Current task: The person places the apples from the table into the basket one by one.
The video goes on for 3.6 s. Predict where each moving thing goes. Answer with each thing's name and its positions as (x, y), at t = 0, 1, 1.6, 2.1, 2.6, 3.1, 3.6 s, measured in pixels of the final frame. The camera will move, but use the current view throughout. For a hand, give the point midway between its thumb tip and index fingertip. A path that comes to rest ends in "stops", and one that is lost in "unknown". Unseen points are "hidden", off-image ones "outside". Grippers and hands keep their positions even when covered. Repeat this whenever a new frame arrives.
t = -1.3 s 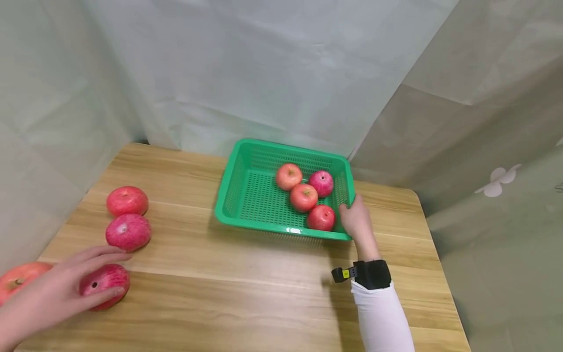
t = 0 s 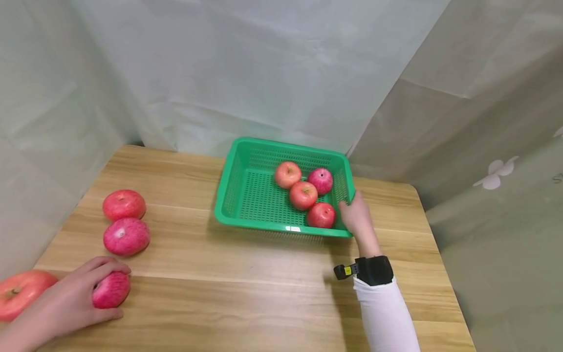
dark pink streaked apple: (107, 290) (117, 288) (147, 266) (174, 256) (191, 235) (246, 205) (283, 199)
left hand: (115, 297) (121, 292) (154, 269) (179, 258) (196, 239) (248, 212) (284, 206)

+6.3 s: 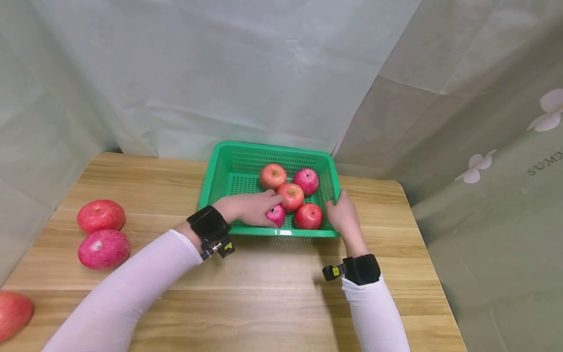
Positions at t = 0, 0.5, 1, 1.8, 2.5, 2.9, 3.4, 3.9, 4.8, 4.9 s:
left hand: (273, 218) (274, 218) (275, 219) (271, 217) (257, 206) (240, 205) (208, 203) (174, 205) (132, 220) (128, 226)

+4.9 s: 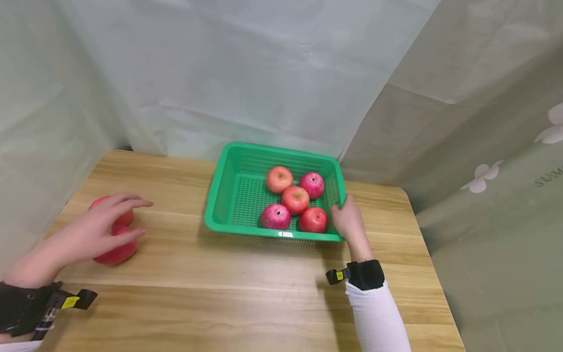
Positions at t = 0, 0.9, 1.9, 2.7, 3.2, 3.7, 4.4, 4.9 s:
dark pink mottled apple: (115, 247) (115, 247) (121, 252) (122, 254) (126, 253) (141, 239) (174, 210) (214, 200)
left hand: (137, 222) (119, 250) (125, 257) (126, 257) (130, 255) (147, 238) (180, 207) (218, 199)

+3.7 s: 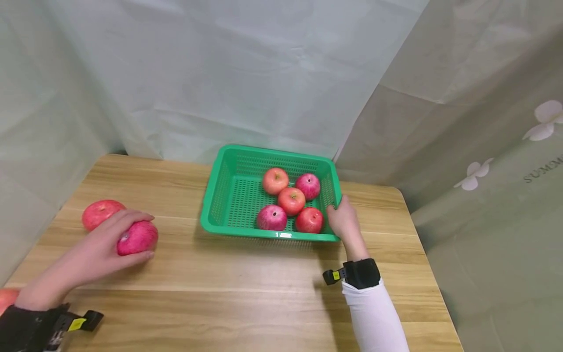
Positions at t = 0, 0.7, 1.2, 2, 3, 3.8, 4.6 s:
dark pink mottled apple: (136, 239) (170, 208) (211, 199) (240, 189) (261, 190) stops
left hand: (143, 241) (176, 209) (214, 200) (239, 192) (261, 191) stops

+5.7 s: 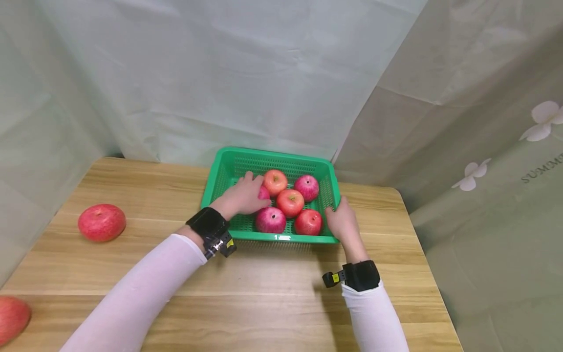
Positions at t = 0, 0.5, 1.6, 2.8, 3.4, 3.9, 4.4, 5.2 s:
left hand: (256, 192) (256, 191) (246, 194) (235, 192) (223, 190) (187, 190) (132, 203) (108, 210)

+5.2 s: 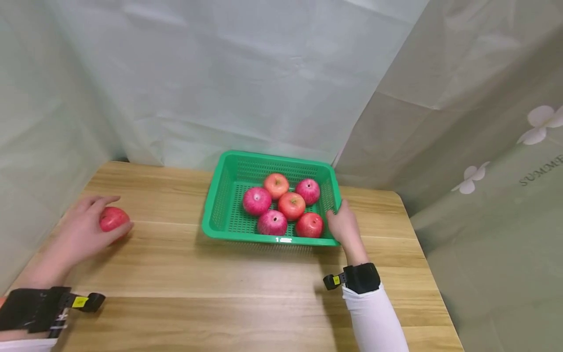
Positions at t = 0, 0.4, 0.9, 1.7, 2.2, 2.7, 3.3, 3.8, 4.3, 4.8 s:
red apple: (110, 221) (112, 221) (112, 223) (113, 221) (113, 222) (114, 221) (134, 207) (169, 194) (189, 184) (210, 177)
left hand: (113, 212) (114, 217) (113, 221) (111, 222) (111, 221) (112, 221) (133, 206) (167, 192) (186, 183) (209, 176)

